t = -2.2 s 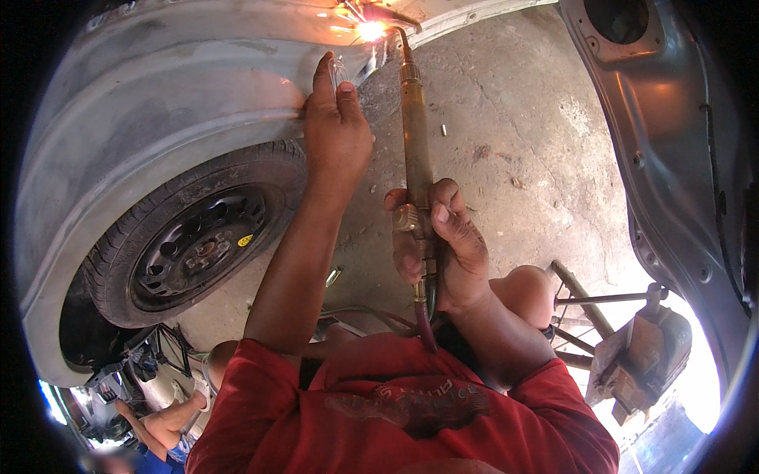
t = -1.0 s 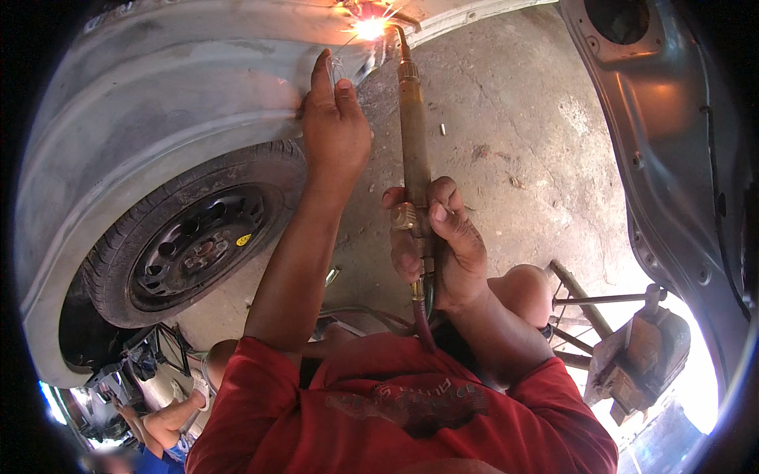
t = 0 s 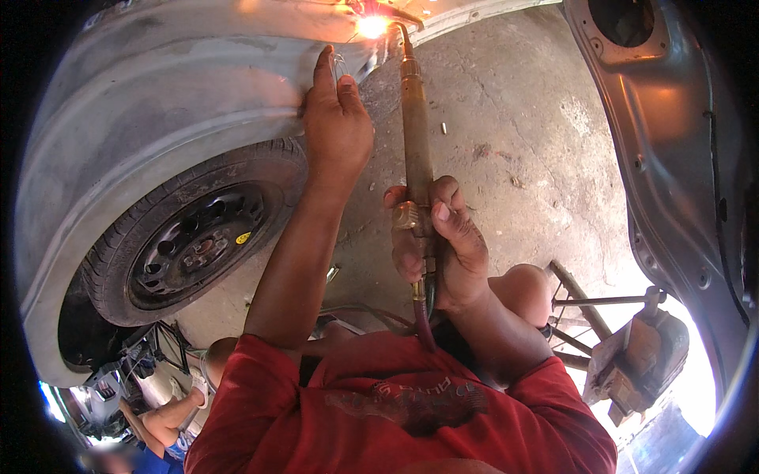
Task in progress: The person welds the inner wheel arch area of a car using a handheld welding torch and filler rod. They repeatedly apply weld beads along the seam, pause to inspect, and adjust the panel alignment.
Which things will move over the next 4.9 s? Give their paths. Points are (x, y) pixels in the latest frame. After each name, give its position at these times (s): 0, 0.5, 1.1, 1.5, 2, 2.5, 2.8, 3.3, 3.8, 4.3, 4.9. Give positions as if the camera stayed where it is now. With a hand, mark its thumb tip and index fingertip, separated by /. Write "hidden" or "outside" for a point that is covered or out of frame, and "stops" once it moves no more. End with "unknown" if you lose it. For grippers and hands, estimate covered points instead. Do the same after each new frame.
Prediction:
brass gas welding torch: (417, 161) (416, 162) (419, 163) (418, 163) (419, 163) (419, 161) (418, 161) (417, 161) (418, 159) (446, 164) (435, 183)
folded filler wire: (337, 66) (338, 68) (340, 66) (339, 66) (339, 65) (339, 63) (338, 63) (340, 62) (339, 61) (366, 92) (354, 97)
left hand: (346, 77)/(329, 53) (345, 78)/(330, 50) (349, 78)/(332, 56) (344, 78)/(332, 50) (345, 76)/(331, 48) (346, 75)/(329, 53) (346, 76)/(329, 54) (349, 78)/(330, 54) (349, 74)/(329, 51) (371, 99)/(368, 103) (363, 118)/(343, 83)
right hand: (447, 203)/(443, 208) (447, 201)/(442, 205) (448, 204)/(443, 206) (449, 205)/(445, 207) (449, 202)/(444, 207) (448, 202)/(443, 206) (449, 201)/(443, 204) (447, 200)/(443, 202) (447, 198)/(442, 198) (452, 209)/(451, 210) (424, 231)/(445, 218)

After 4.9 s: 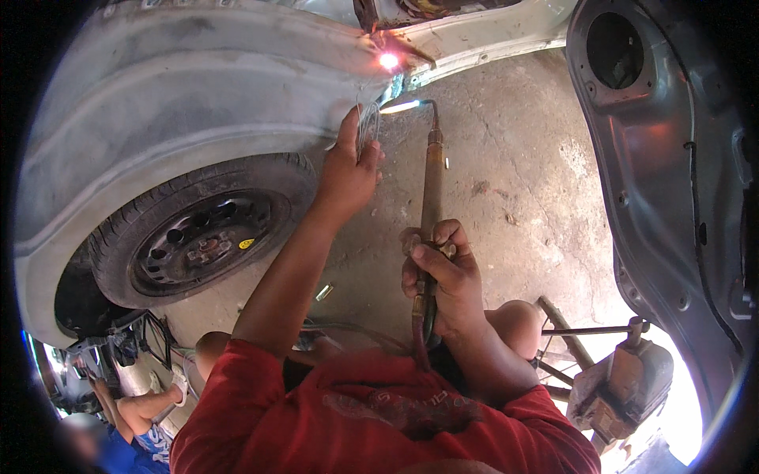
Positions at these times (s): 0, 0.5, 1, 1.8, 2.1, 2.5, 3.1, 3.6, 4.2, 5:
brass gas welding torch: (432, 207) (435, 208) (436, 205) (422, 187) (419, 184) (417, 184) (415, 185) stops
folded filler wire: (368, 124) (369, 124) (367, 123) (357, 104) stops
left hand: (374, 145)/(360, 111) (369, 147)/(349, 96) (374, 144)/(350, 92) (357, 124)/(346, 83) stops
right hand: (418, 250)/(438, 239) (422, 243)/(441, 237) (429, 235)/(442, 233) (429, 234)/(438, 229) (427, 231)/(433, 221) (426, 229)/(432, 223) (424, 229)/(432, 224) (414, 234)/(431, 222) stops

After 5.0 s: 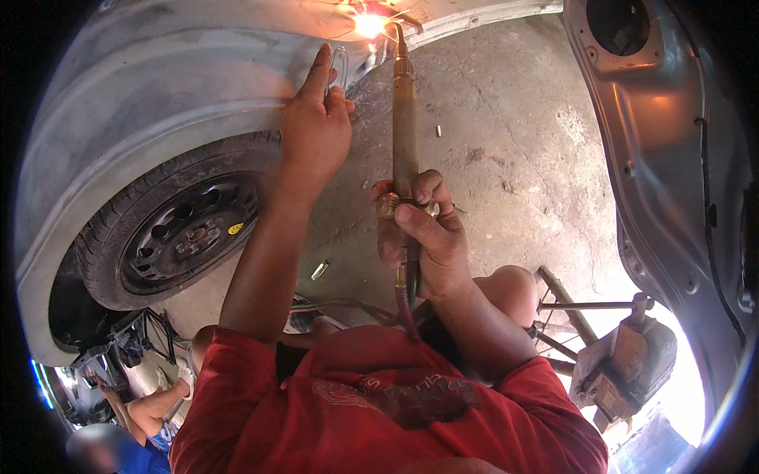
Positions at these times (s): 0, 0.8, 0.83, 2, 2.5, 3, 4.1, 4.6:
right hand: (405, 209)/(422, 196) (408, 199)/(422, 188) (408, 199)/(422, 188) (411, 200)/(424, 188) (411, 199)/(425, 188) (415, 194)/(428, 187) stops

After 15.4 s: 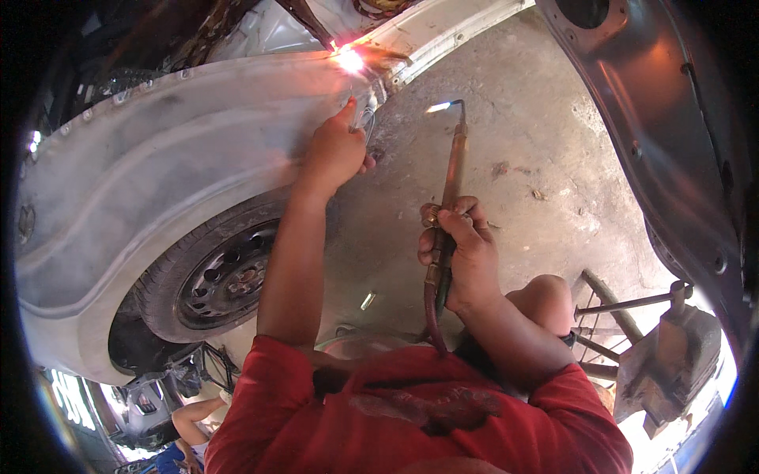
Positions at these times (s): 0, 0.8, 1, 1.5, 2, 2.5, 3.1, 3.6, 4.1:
brass gas welding torch: (451, 197) (449, 198) (447, 188) (404, 173) (398, 172) stops
folded filler wire: (365, 123) (350, 139) (351, 203) (351, 160) stops
left hand: (359, 132)/(350, 103) (328, 103)/(319, 88) (358, 150)/(358, 148) (318, 113)/(328, 106) (316, 108)/(324, 100) (315, 111)/(324, 101) (319, 113)/(328, 102) stops
right hand: (444, 213)/(454, 210) (441, 217)/(451, 215) (438, 218)/(450, 216) (417, 223)/(422, 214) (408, 210)/(414, 203) stops

